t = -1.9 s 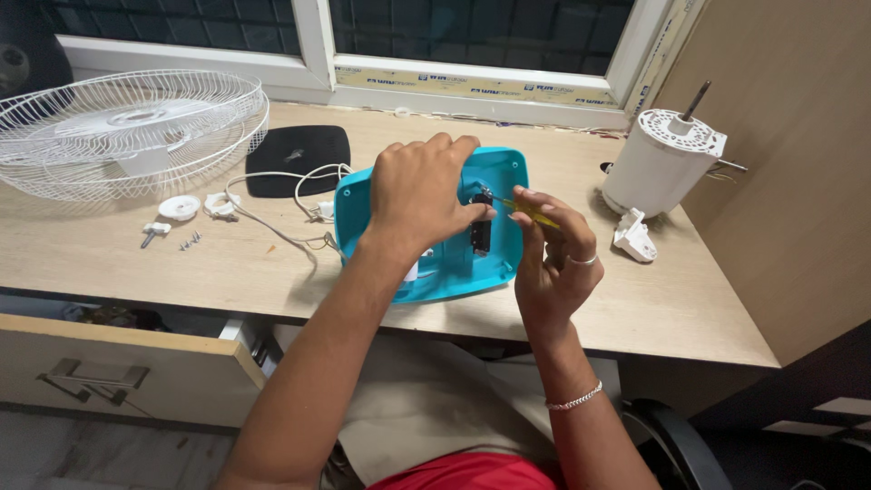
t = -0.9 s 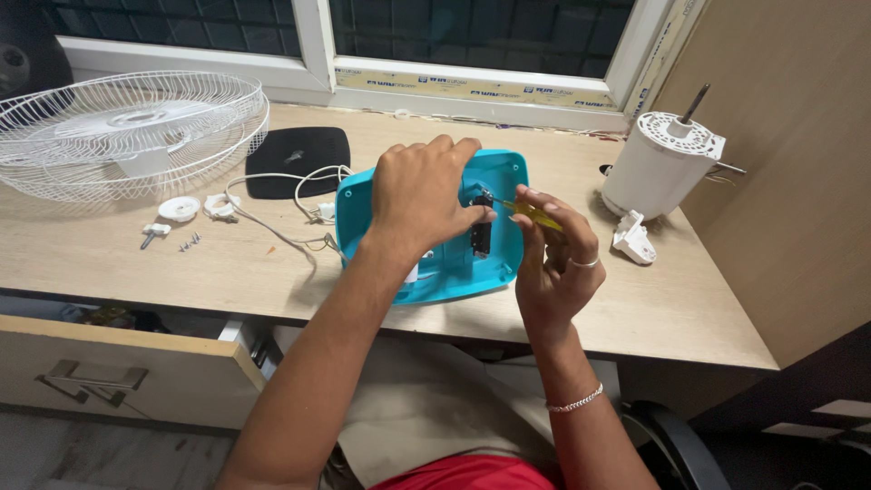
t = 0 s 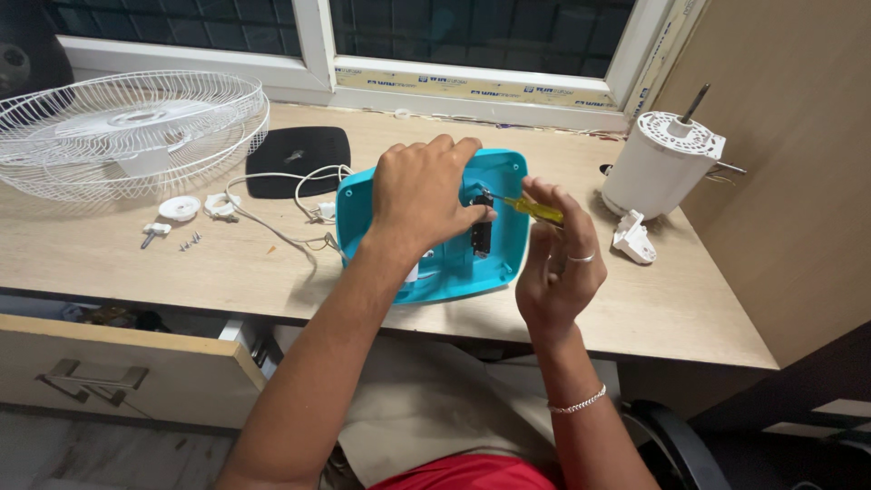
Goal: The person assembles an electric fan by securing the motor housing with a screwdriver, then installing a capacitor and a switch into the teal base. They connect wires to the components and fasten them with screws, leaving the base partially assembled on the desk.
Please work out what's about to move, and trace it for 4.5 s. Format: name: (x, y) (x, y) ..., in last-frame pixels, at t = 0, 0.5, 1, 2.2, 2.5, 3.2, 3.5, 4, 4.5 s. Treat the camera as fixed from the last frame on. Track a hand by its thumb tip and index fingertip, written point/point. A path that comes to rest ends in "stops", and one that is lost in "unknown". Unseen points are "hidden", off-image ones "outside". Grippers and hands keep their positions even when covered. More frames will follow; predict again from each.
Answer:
right hand: (535, 219)/(554, 191) (533, 213)/(553, 187) (530, 210)/(558, 182) (522, 207)/(546, 182) (523, 209)/(547, 180) (524, 202)/(548, 165) (532, 196)/(556, 153) (535, 197)/(538, 174) (527, 203)/(547, 178)

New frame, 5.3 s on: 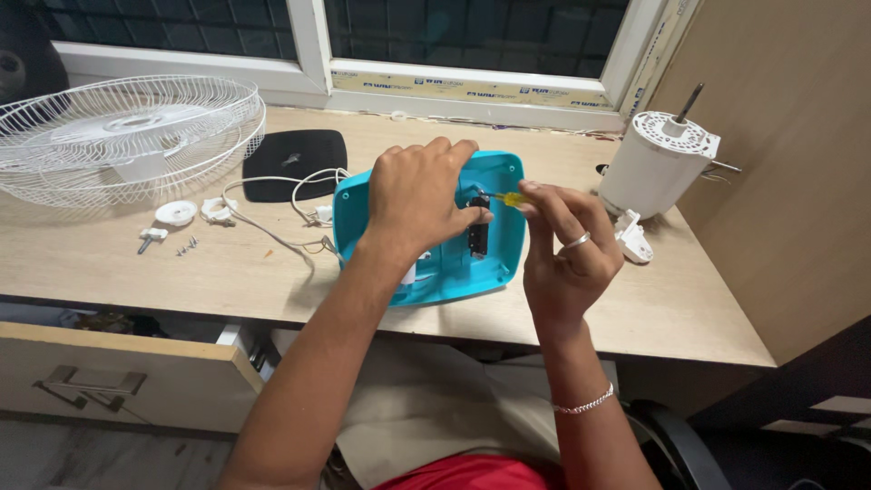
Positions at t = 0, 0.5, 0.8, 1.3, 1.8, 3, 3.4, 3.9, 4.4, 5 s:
teal fan base: (433, 231) (431, 229) (432, 229) (432, 228) (435, 229) (430, 227) (458, 209) (485, 180) stops
yellow screwdriver: (514, 199) (516, 200) (516, 199) (519, 199) (605, 204) (581, 210) (571, 216) (556, 222) (511, 229) (455, 265)
white power cord: (299, 208) (299, 208) (299, 208) (299, 208) (299, 208) (299, 208) (305, 201) (317, 204) (338, 208) (338, 208)
left hand: (488, 224)/(465, 155) (487, 225)/(462, 158) (488, 224)/(462, 156) (488, 220)/(465, 153) (492, 220)/(475, 125) (357, 254)/(331, 236) (384, 225)/(365, 208) (403, 173)/(385, 170) (270, 161)/(245, 184) (278, 190)/(250, 176)
right hand: (523, 200)/(530, 180) (514, 202)/(535, 184) (513, 199)/(533, 184) (516, 195)/(536, 184) (635, 198)/(642, 205) (567, 202)/(550, 237) (554, 210)/(544, 233) (540, 215)/(536, 240) (498, 228)/(505, 228) (448, 275)/(459, 271)

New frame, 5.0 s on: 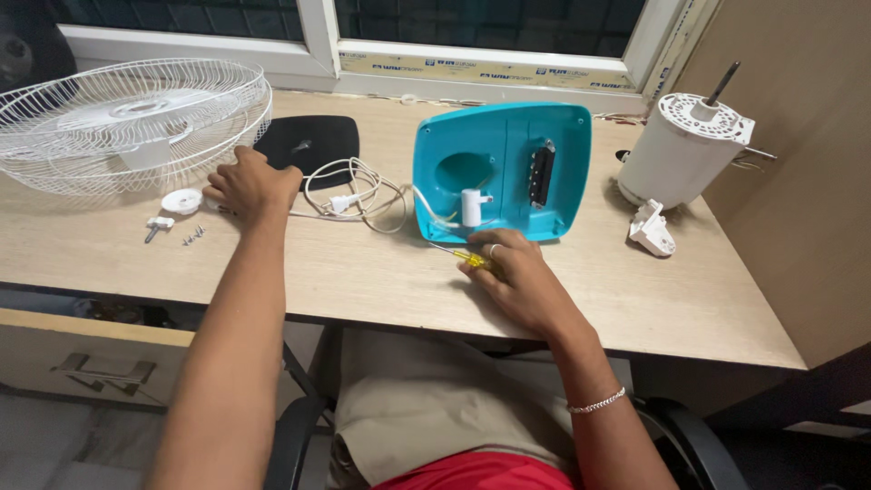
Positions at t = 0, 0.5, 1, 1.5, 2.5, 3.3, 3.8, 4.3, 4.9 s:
yellow screwdriver: (471, 259) (473, 261) (470, 262) (472, 262) (510, 228) (690, 241) (825, 251) (802, 256) (726, 253)
black vented base cover: (308, 151) (330, 144) (338, 142) (341, 154) (260, 66) (438, 116) (682, 230) (668, 258) (625, 273)
white power cord: (350, 199) (357, 200) (367, 205) (377, 203) (360, 214) (360, 214) (360, 214) (365, 208) (374, 201)
left hand: (289, 180)/(261, 165) (293, 159)/(273, 158) (300, 148)/(279, 135) (298, 150)/(302, 144) (258, 117)/(237, 102) (349, 149)/(356, 115) (474, 227)/(471, 217) (431, 293)/(432, 268) (432, 250)/(413, 240)
right hand: (464, 269)/(474, 265) (464, 274)/(471, 261) (464, 274)/(475, 269) (464, 275)/(467, 262) (494, 234)/(504, 243) (605, 214)/(562, 205) (770, 215)/(773, 209) (749, 237)/(770, 222) (682, 245)/(702, 238)

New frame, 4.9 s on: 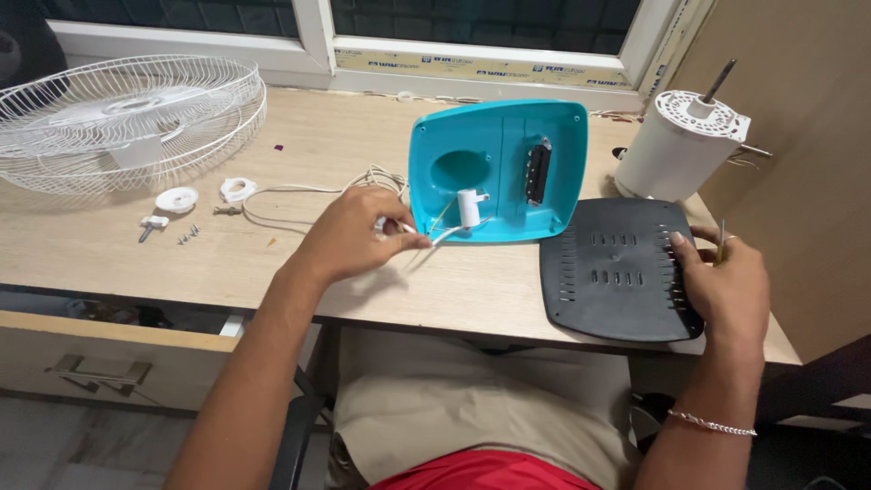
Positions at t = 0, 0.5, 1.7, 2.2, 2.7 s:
yellow screwdriver: (720, 248) (674, 194) hidden (563, 185) (747, 237)
left hand: (427, 247)/(408, 237) (419, 194)/(408, 186) (408, 186)/(399, 183) (404, 184)/(396, 186) (399, 185)/(394, 179)
right hand: (677, 240)/(697, 232) (628, 193)/(632, 185) (432, 234)/(424, 217) (514, 206)/(526, 192) (688, 232)/(713, 237)

